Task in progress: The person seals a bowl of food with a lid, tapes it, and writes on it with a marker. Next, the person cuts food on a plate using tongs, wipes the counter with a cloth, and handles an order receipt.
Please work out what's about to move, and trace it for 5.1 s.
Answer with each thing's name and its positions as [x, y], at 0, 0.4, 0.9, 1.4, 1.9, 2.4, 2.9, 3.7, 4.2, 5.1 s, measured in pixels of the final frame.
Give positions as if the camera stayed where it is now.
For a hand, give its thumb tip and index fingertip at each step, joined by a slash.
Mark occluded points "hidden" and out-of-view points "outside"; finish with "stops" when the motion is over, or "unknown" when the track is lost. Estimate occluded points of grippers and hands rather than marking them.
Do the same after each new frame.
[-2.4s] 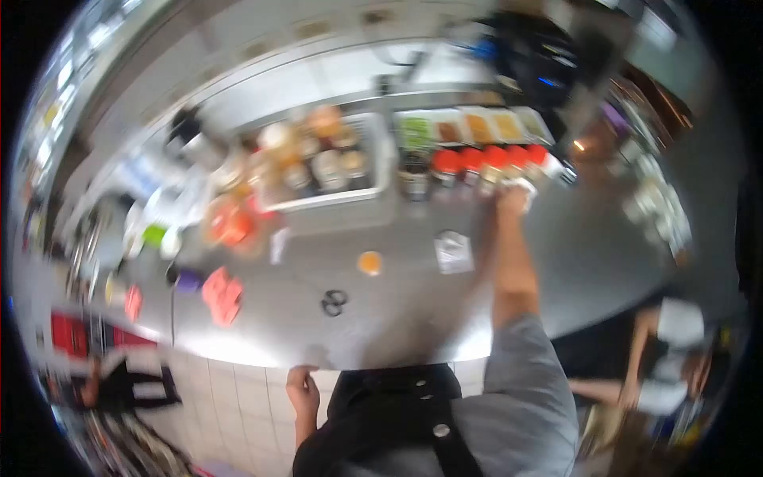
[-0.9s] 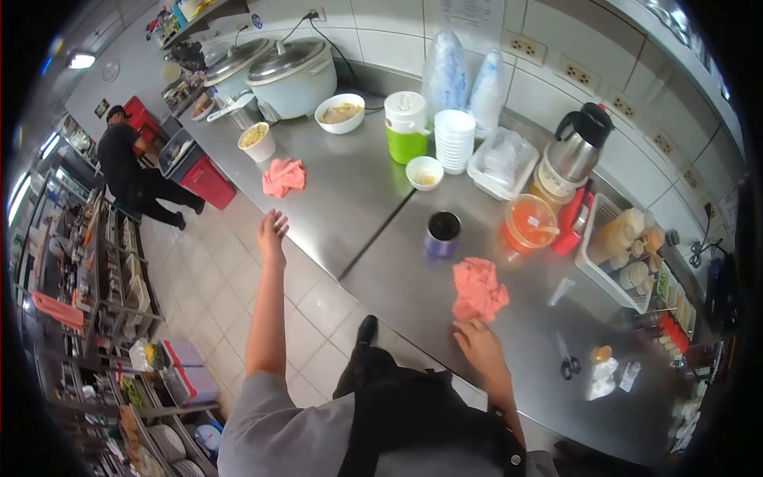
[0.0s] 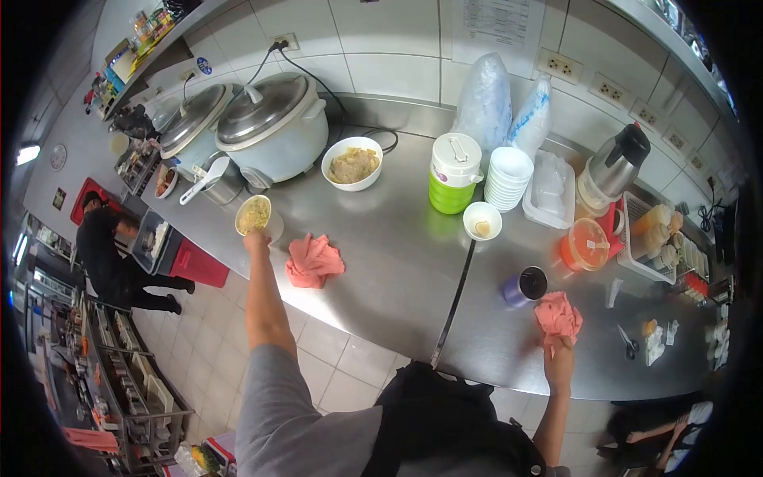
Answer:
white paper bowl of fried rice: [256, 218] [349, 224] [456, 320] [583, 344] [610, 330] [627, 318] [644, 307] stops
pink cloth: [558, 317] [557, 319] [565, 349] [580, 356] [595, 362] [606, 356] [620, 359] stops
left hand: [251, 222]/[257, 224] [334, 235]/[334, 239] [436, 335]/[437, 329] [563, 354]/[561, 346] [593, 345]/[591, 339] [613, 329]/[610, 325] [622, 348]/[617, 350] [629, 388]/[629, 379] [637, 375]/[640, 369] [633, 320]/[624, 306]
right hand: [549, 345]/[549, 342] [564, 336]/[570, 327] [589, 363]/[588, 359] [599, 355]/[599, 346] [608, 358]/[610, 352] [614, 361]/[620, 352] [717, 328]/[717, 323] unknown

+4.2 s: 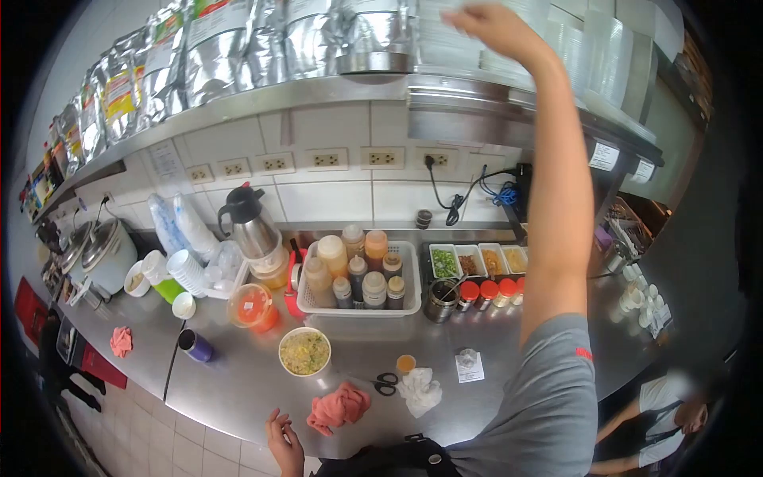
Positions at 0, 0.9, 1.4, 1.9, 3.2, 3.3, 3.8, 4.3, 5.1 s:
white paper bowl of fried rice: [305, 353] [300, 355] [300, 380] [302, 381] [294, 395] stops
clear plastic lid: hidden [380, 363] [306, 368] [302, 377] [296, 393] [296, 393] stops
left hand: [286, 425]/[286, 418] [287, 367]/[284, 355] [282, 389]/[280, 376] [286, 369]/[283, 354] [285, 370]/[291, 365] [285, 369]/[291, 365] [283, 376]/[286, 367] [289, 371]/[295, 369] [289, 370]/[300, 371]
right hand: [457, 23]/[466, 17] [395, 366]/[392, 366] [309, 385]/[315, 380] [314, 362]/[315, 354] [305, 377]/[305, 373] [306, 376]/[304, 371] [315, 381]/[318, 377] [316, 381]/[319, 380] [306, 374]/[307, 370]

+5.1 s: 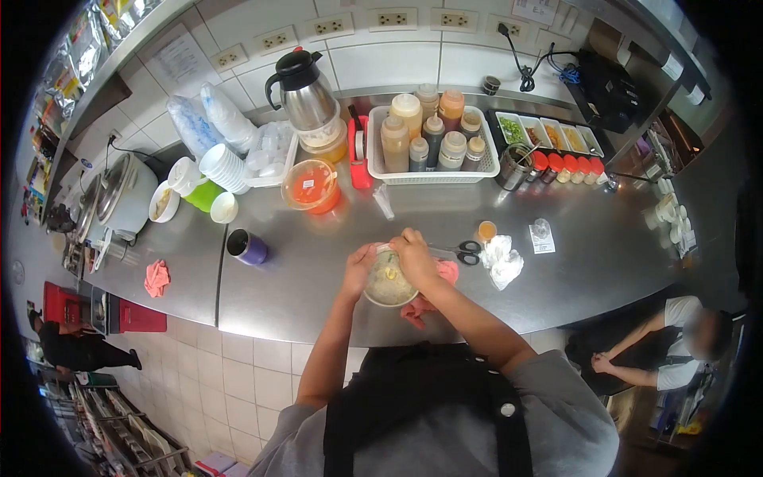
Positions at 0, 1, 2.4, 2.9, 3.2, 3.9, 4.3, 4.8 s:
white paper bowl of fried rice: [390, 277] [392, 279] [394, 278] [395, 278] [395, 279] [385, 282] [374, 288] [370, 290]
clear plastic lid: [390, 274] [392, 278] [394, 277] [395, 277] [395, 278] [385, 280] [374, 286] [371, 289]
left hand: [374, 246]/[385, 246] [373, 255]/[378, 252] [374, 258]/[373, 255] [372, 259]/[370, 260] [373, 258]/[368, 254] [361, 270]/[370, 256] [349, 263]/[350, 260] [298, 206]/[307, 204]
right hand: [394, 248]/[394, 244] [372, 241]/[378, 243] [375, 244]/[374, 237] [366, 248]/[372, 249] [370, 243]/[374, 243] [381, 238]/[380, 243] [337, 189]/[343, 188] [346, 180]/[366, 177]

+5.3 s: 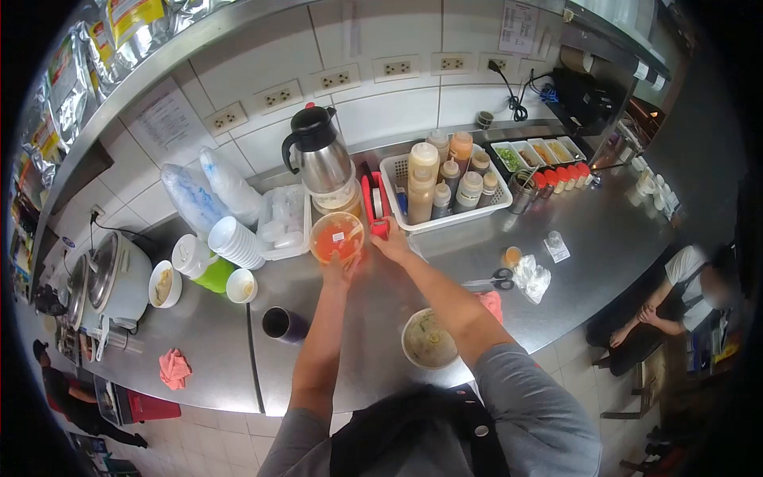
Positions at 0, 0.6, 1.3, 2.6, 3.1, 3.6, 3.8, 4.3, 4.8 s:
white paper bowl of fried rice: [430, 340] [430, 340] [430, 340] [430, 340] [436, 341] [427, 359] [411, 353] [386, 342] [381, 343]
clear plastic lid: [430, 339] [430, 339] [430, 339] [430, 339] [436, 340] [426, 359] [400, 351] [361, 340] [380, 342]
red tape dispenser: [377, 205] [392, 246] stops
strip of clear tape: hidden hidden hidden [399, 285] [409, 323] hidden hidden hidden hidden
left hand: [332, 246]/[341, 239] [353, 259]/[361, 262] [403, 261]/[399, 276] [407, 302]/[400, 281] [411, 316]/[415, 323] [407, 342]/[417, 334] [381, 336]/[403, 331] [345, 329]/[371, 316] [350, 337]/[372, 323]
right hand: [371, 237]/[387, 214] [395, 269]/[397, 257] [442, 448]/[445, 447] [450, 356]/[463, 363] [453, 358]/[463, 363] [450, 362]/[464, 365] [447, 363]/[458, 352] [451, 320]/[462, 300] [428, 309]/[420, 307]

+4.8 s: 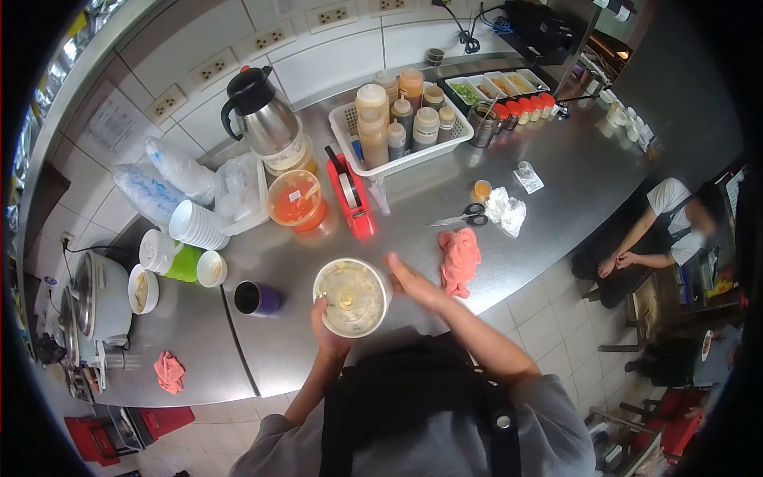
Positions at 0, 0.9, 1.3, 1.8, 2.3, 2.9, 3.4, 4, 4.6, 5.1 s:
white paper bowl of fried rice: [352, 298] [388, 281] [388, 281] [388, 281] [388, 281] [388, 281] [390, 278] [379, 293] [364, 292] [355, 298]
clear plastic lid: [351, 298] [388, 279] [388, 279] [388, 279] [388, 279] [388, 279] [390, 277] [379, 292] [352, 293] [353, 297]
strip of clear tape: hidden hidden [334, 225] [323, 230] [317, 214] [344, 250] [357, 262] hidden hidden hidden
left hand: [318, 298]/[341, 279] [357, 213]/[359, 222] [346, 221]/[341, 228] [340, 229]/[330, 226] [325, 205]/[317, 203] [359, 262]/[337, 240] [352, 251]/[362, 255] [354, 282]/[372, 272] [329, 293]/[355, 274] [326, 300]/[346, 281]
right hand: [396, 255]/[390, 255] [445, 395]/[446, 392] [466, 348]/[468, 350] [454, 333]/[484, 330] [460, 328]/[491, 330] [417, 295]/[434, 301] [418, 297]/[432, 300] [414, 303]/[436, 299] [430, 273]/[437, 251] [401, 266]/[393, 266]

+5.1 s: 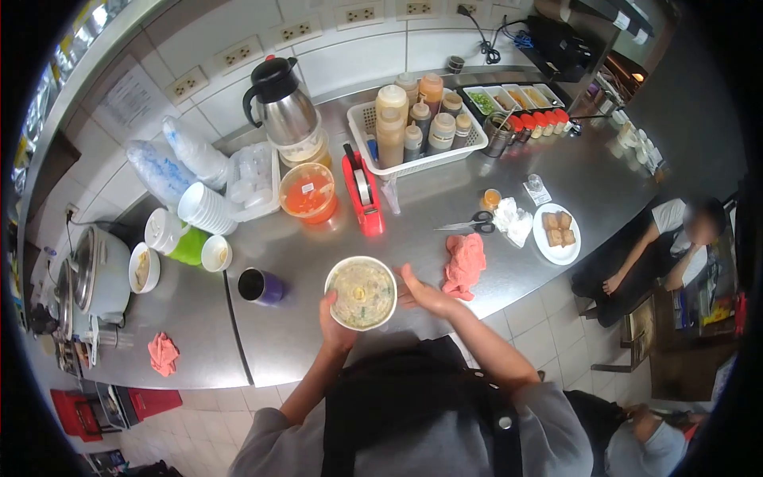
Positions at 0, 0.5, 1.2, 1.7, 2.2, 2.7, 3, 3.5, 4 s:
white paper bowl of fried rice: [361, 293] [374, 268] stops
clear plastic lid: [360, 292] [374, 267] stops
black marker: [351, 155] [367, 192] [401, 269] [474, 230] [386, 254] stops
left hand: [333, 293]/[353, 276] [340, 289]/[325, 285] [397, 299]/[395, 282] [354, 309]/[348, 300] [357, 283]/[345, 277] stops
right hand: [409, 265]/[400, 266] [343, 150]/[340, 140] [385, 289]/[383, 264] [482, 206]/[470, 214] [360, 254]/[375, 262] [361, 259]/[376, 265] [364, 258]/[377, 261] [366, 257]/[376, 261] [370, 257]/[377, 259]

